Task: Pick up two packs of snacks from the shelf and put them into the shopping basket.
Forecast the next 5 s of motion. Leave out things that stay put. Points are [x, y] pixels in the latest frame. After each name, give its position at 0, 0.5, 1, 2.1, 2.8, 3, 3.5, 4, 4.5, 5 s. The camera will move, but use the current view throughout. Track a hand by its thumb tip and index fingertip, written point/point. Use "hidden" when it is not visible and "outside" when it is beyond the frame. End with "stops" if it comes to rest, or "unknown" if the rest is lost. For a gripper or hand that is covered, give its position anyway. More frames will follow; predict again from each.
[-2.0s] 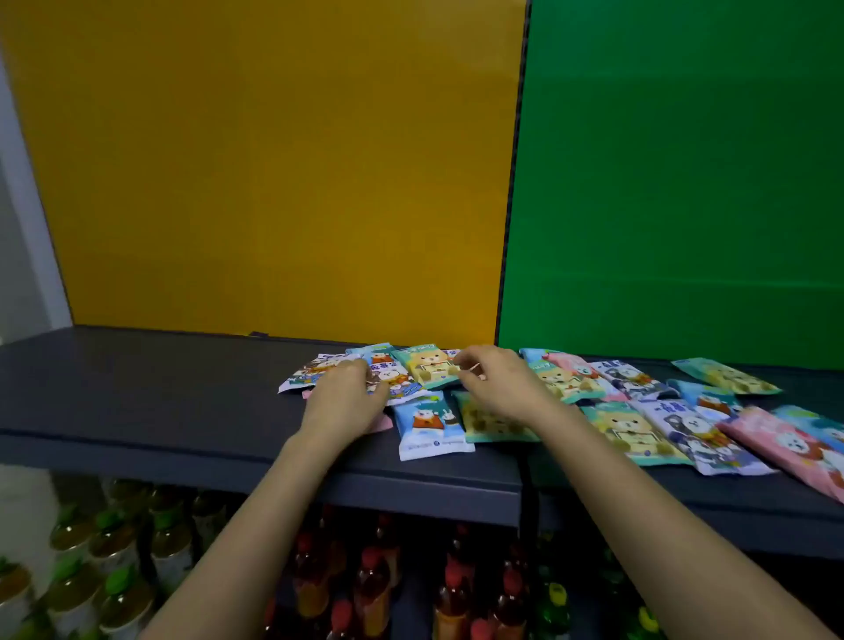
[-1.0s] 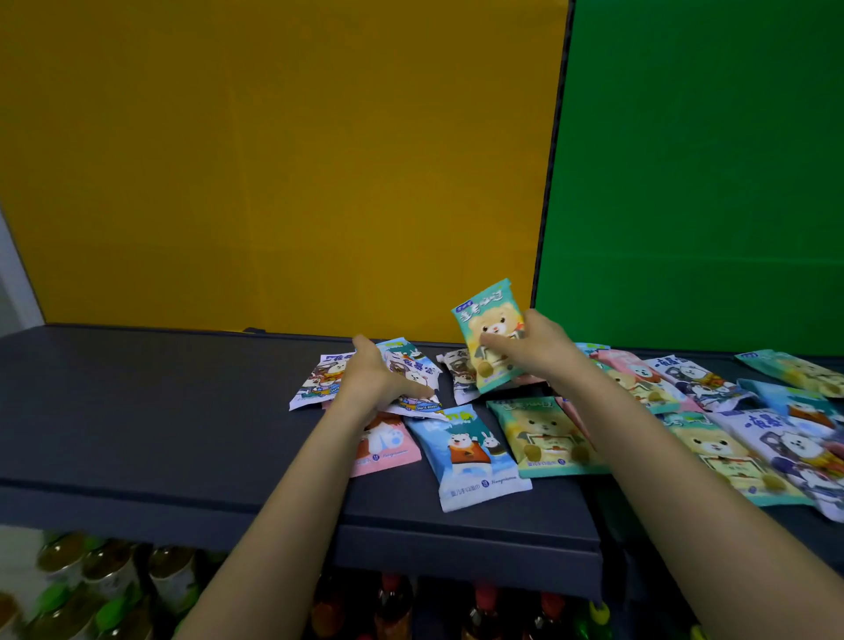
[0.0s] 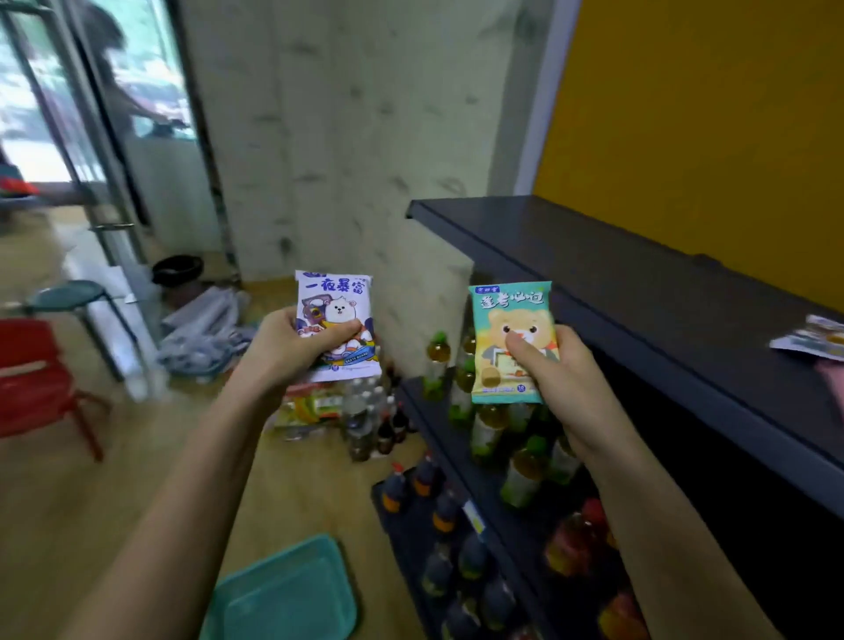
purple snack pack: [336, 326] [124, 466] [204, 604] [231, 621] stops
green and yellow snack pack: [513, 342] [228, 442] [245, 580] [259, 608] stops
pink snack pack: [833, 383] [833, 383] [833, 383] [833, 383] [833, 383] [833, 383] [833, 383] outside outside [556, 293]
blue snack pack: outside outside outside outside outside outside outside outside outside [828, 360]
left hand: [359, 327]/[355, 323] [127, 461]/[131, 463] [204, 604]/[201, 608] [197, 521]/[197, 524] [328, 295]/[326, 295] [454, 334]/[450, 332] [827, 421]/[799, 413] outside outside [547, 303]/[557, 292]
right hand: [507, 330]/[515, 332] [239, 444]/[234, 440] [250, 584]/[255, 581] [280, 505]/[281, 499] [480, 347]/[489, 332] [645, 450]/[652, 429] outside outside outside [804, 338]/[813, 333]

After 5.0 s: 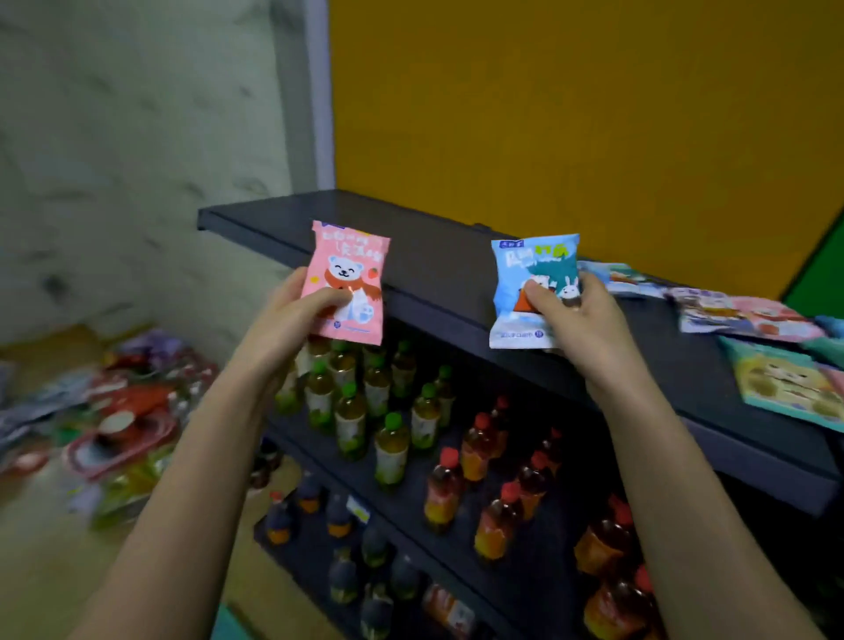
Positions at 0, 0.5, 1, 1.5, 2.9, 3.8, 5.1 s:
pink snack pack: [347, 282] outside outside outside outside stops
blue snack pack: [534, 292] [100, 472] outside outside outside stops
purple snack pack: [553, 271] [553, 271] [553, 271] [553, 271] [553, 271] [553, 271] [556, 252]
left hand: [344, 293]/[349, 281] outside outside outside outside [512, 401]/[503, 393] [569, 266]/[567, 259]
right hand: [525, 279]/[533, 273] [84, 473]/[105, 463] outside outside [299, 486]/[309, 463] outside [598, 273]/[617, 277]

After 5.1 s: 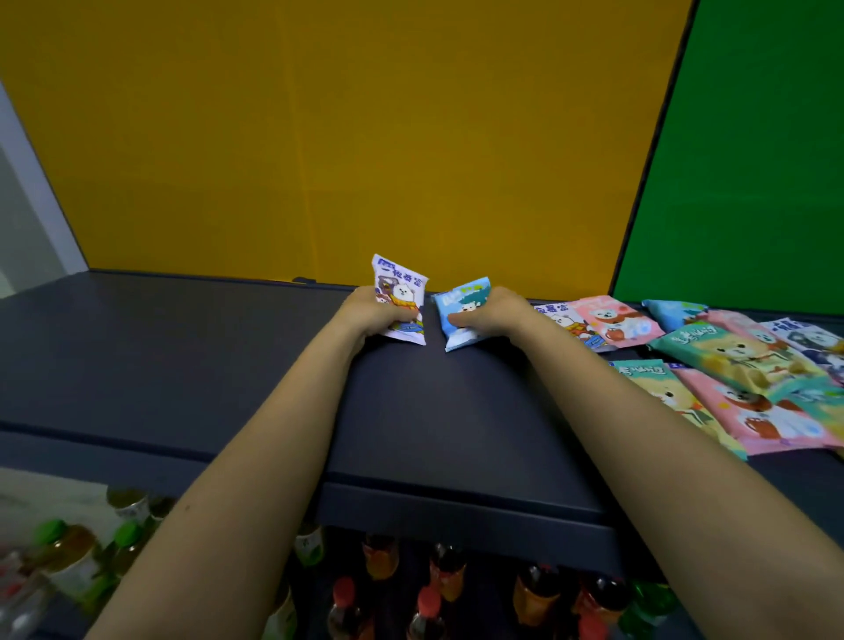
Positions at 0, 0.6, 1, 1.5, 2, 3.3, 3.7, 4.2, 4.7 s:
purple snack pack: [400, 300] [147, 564] hidden hidden outside outside stops
blue snack pack: [463, 313] [515, 461] outside outside outside outside stops
left hand: [417, 317]/[413, 307] [196, 552]/[196, 540] unknown
right hand: [451, 315]/[471, 309] [481, 414]/[487, 392] outside outside outside outside outside outside outside

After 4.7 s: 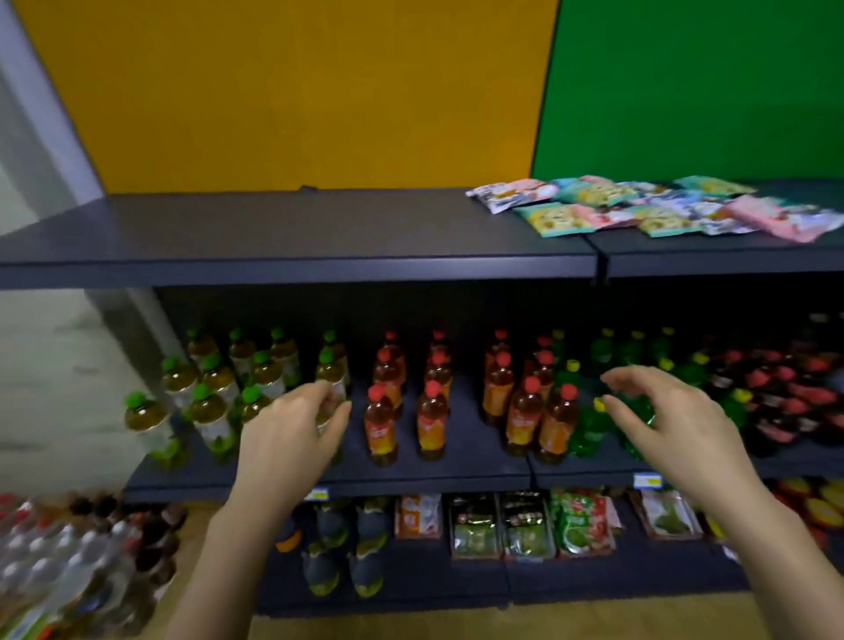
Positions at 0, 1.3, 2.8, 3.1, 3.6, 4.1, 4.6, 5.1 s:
purple snack pack: [494, 197] [504, 190] outside outside outside outside outside outside
green and yellow snack pack: [555, 219] [557, 193] [180, 477] outside outside outside stops
left hand: [351, 397]/[340, 400] [504, 181]/[474, 191] outside outside outside outside outside outside
right hand: [604, 399]/[601, 380] [544, 196]/[561, 202] [158, 490]/[174, 468] outside outside outside outside [142, 545]/[136, 539]

